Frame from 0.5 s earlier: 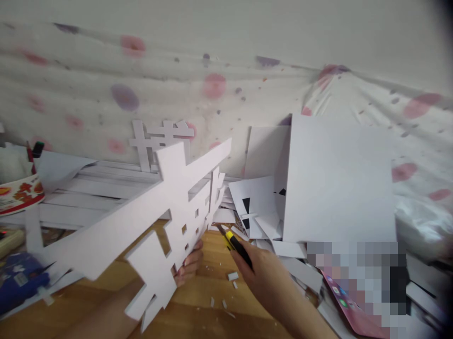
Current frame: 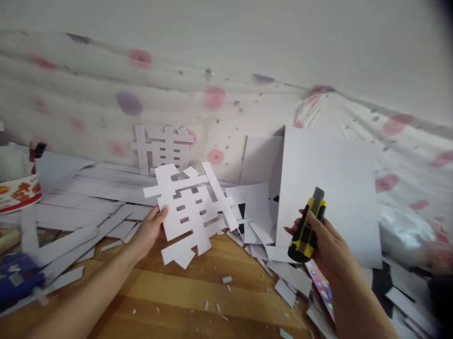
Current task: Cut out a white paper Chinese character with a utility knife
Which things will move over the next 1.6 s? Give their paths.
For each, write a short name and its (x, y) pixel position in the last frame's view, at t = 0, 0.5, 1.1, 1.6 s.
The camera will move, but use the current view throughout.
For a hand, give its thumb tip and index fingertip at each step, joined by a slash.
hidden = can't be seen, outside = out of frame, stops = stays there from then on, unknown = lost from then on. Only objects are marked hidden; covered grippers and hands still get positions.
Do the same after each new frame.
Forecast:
white cut-out Chinese character: (193, 211) (192, 214) (201, 237) (201, 246)
yellow and black utility knife: (308, 228) (288, 229) (275, 235) (271, 236)
left hand: (169, 205)/(173, 203) (160, 197)/(161, 195) (168, 208)/(171, 204) (180, 212)/(178, 208)
right hand: (303, 211)/(300, 211) (276, 216)/(280, 218) (260, 224)/(264, 220) (257, 226)/(261, 224)

